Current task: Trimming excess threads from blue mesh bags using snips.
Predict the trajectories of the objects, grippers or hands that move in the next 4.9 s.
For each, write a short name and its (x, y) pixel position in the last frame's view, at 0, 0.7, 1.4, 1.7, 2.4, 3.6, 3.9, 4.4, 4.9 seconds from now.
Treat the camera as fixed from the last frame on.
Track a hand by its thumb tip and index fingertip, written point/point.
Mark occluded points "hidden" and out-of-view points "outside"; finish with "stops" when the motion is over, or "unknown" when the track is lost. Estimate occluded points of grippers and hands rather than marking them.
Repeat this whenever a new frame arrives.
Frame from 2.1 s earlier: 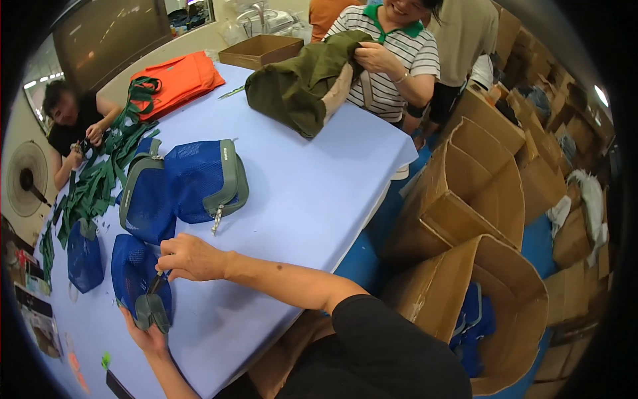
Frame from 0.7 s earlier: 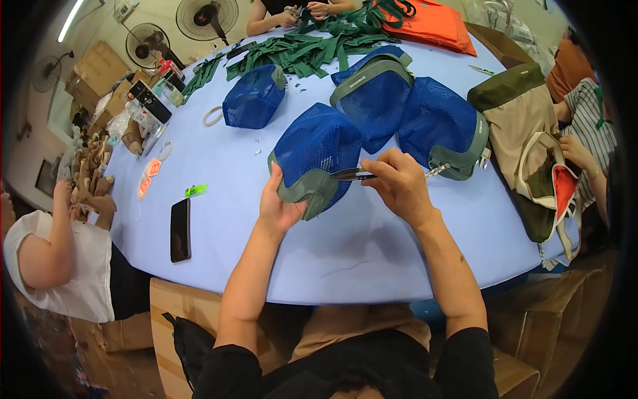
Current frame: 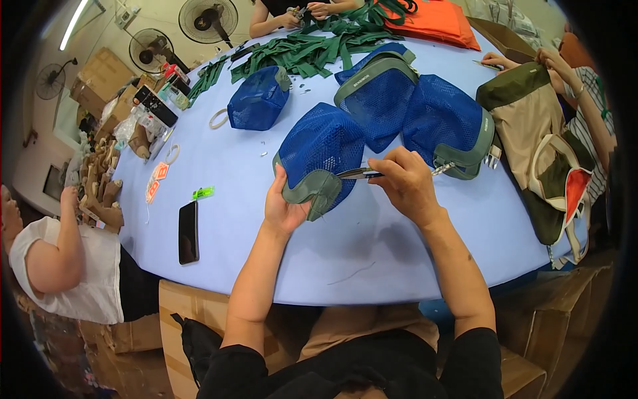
blue mesh bag with grey trim: (319, 160) (318, 159) (309, 149) (322, 159) (311, 165) (318, 164) (319, 164) (325, 159) (313, 162)
metal thread snips: (359, 174) (359, 172) (345, 179) (359, 167) (372, 180) (382, 180) (372, 184) (357, 183) (396, 167)
left hand: (278, 165)/(309, 155) (279, 165)/(309, 155) (268, 167)/(300, 157) (320, 207)/(329, 175) (314, 184)/(331, 173) (320, 184)/(337, 174) (335, 191)/(344, 177) (347, 192)/(349, 182) (315, 177)/(342, 172)
right hand: (375, 178)/(375, 164) (372, 180)/(372, 164) (331, 195)/(344, 172) (342, 178)/(361, 165) (353, 180)/(358, 171) (366, 177)/(369, 172) (371, 179)/(370, 171) (375, 183)/(378, 174) (378, 167)/(385, 173)

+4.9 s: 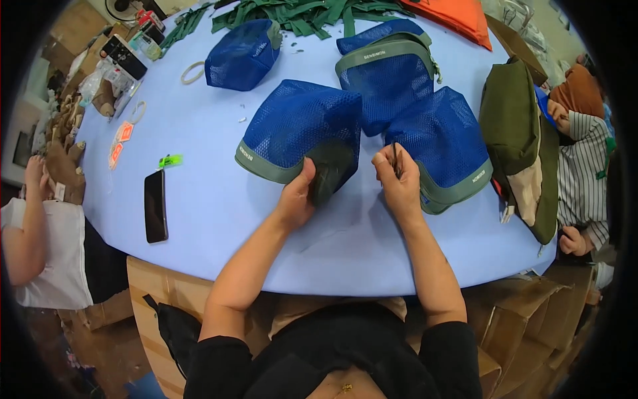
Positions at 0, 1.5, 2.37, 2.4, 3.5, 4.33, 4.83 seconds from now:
metal thread snips: (396, 160) (352, 153) (342, 171) (342, 171) (345, 168) (345, 166) (343, 175)
left hand: (304, 157)/(332, 152) (270, 149)/(318, 135) (269, 147)/(312, 132) (269, 147)/(312, 132) (268, 148)/(314, 137) stops
right hand: (376, 157)/(382, 163) (357, 165)/(371, 155) (348, 179)/(360, 167) (348, 179)/(360, 168) (350, 178)/(362, 163) (352, 177)/(362, 166) (351, 182)/(360, 171)

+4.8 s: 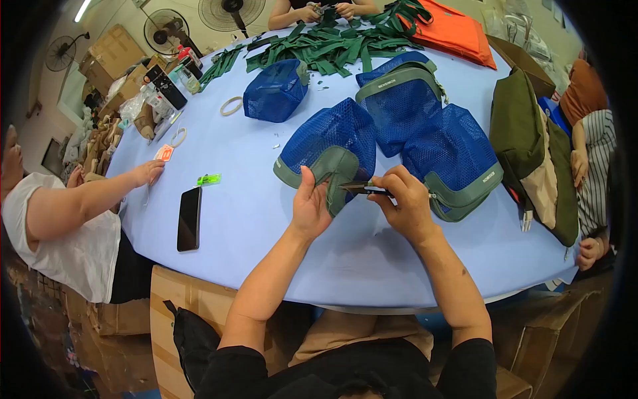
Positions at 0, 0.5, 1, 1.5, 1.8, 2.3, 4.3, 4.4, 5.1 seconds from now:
blue mesh bag with grey trim: (327, 152) (328, 152) (330, 153) (331, 153) (330, 153) (331, 154) (343, 165) (344, 164) (333, 162)
metal thread snips: (365, 189) (364, 190) (358, 204) (370, 185) (368, 187) (366, 187) (406, 175) (407, 175) (404, 180)
left hand: (299, 166)/(341, 157) (301, 166)/(342, 156) (300, 165)/(341, 157) (306, 167)/(347, 160) (301, 167)/(345, 159) (301, 171)/(345, 162) (359, 196)/(355, 177) (357, 197)/(354, 180) (325, 201)/(330, 184)
right hand: (373, 196)/(380, 183) (371, 198)/(378, 185) (369, 207)/(372, 192) (375, 193)/(384, 175) (374, 195)/(382, 178) (374, 196)/(382, 182) (389, 175)/(410, 154) (390, 175)/(410, 153) (389, 176)/(401, 158)

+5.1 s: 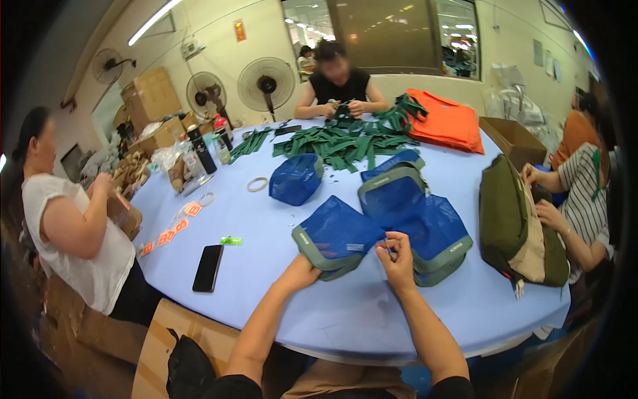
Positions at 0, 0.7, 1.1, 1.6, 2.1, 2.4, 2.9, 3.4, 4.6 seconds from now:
blue mesh bag with grey trim: (336, 236) (315, 219) (328, 215) (366, 249) (350, 251) (354, 238) (359, 235) stops
metal thread snips: (390, 251) (407, 241) (370, 261) (392, 257) (383, 257) (393, 248) (399, 238) (378, 240) (375, 241)
left hand: (327, 267)/(332, 254) (338, 247)/(340, 240) (314, 208)/(320, 189) (347, 278)/(351, 269) (327, 259)/(347, 246) (326, 240)/(343, 229) (333, 245)/(354, 232) stops
right hand: (378, 248)/(388, 235) (394, 238)/(398, 229) (358, 262)/(350, 254) (380, 248)/(376, 238) (372, 253)/(366, 241) (383, 244)/(377, 234) (387, 238)/(395, 226) (380, 248)/(386, 239) (381, 250)/(387, 239)

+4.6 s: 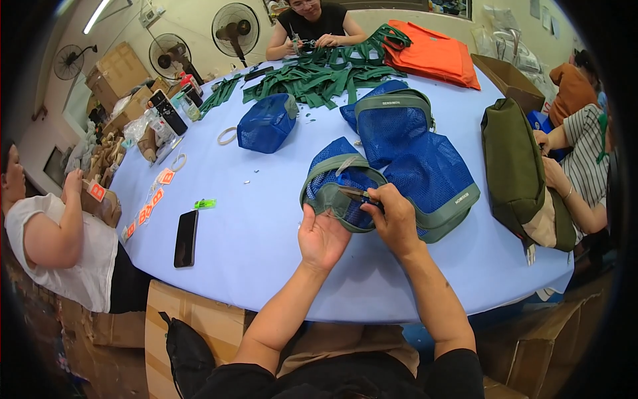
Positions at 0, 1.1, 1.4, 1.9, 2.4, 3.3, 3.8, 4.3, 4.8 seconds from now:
metal thread snips: (360, 195) (363, 195) (376, 193) (384, 212) (387, 196) (365, 204) stops
right hand: (367, 204)/(374, 192) (368, 203)/(375, 192) (368, 201)/(378, 192) (361, 211)/(372, 211) (379, 203)/(389, 189) (371, 211)/(380, 199) stops

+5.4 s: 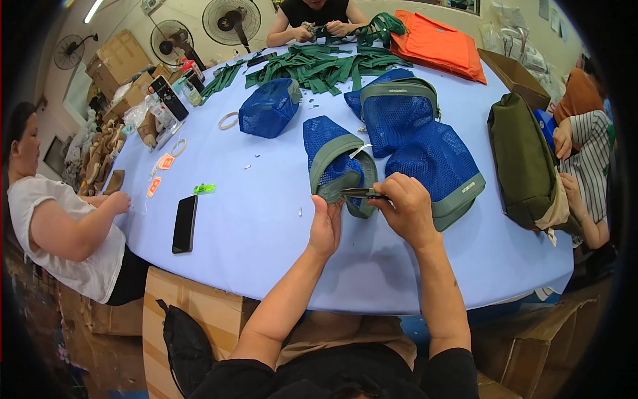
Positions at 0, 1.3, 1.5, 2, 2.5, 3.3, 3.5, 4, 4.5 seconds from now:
blue mesh bag with grey trim: (339, 166) (337, 163) (336, 165) (342, 166) (335, 169) (342, 176) (348, 175) (355, 167) (356, 171)
metal thread snips: (365, 194) (364, 191) (363, 199) (376, 206) (403, 206) (399, 190) (387, 190) (382, 194) (394, 187)
left hand: (312, 195)/(339, 174) (314, 198)/(341, 177) (321, 200)/(352, 182) (336, 207)/(362, 188) (302, 185)/(338, 167) (309, 183)/(340, 170) (360, 205)/(356, 187) (366, 205)/(362, 194) (367, 205)/(362, 195)
right hand: (373, 200)/(383, 190) (365, 203)/(376, 194) (357, 205)/(369, 192) (363, 204)/(372, 205) (378, 210)/(386, 215) (381, 188)/(392, 174) (376, 191)/(384, 173) (372, 195)/(376, 182) (382, 186)/(385, 183)

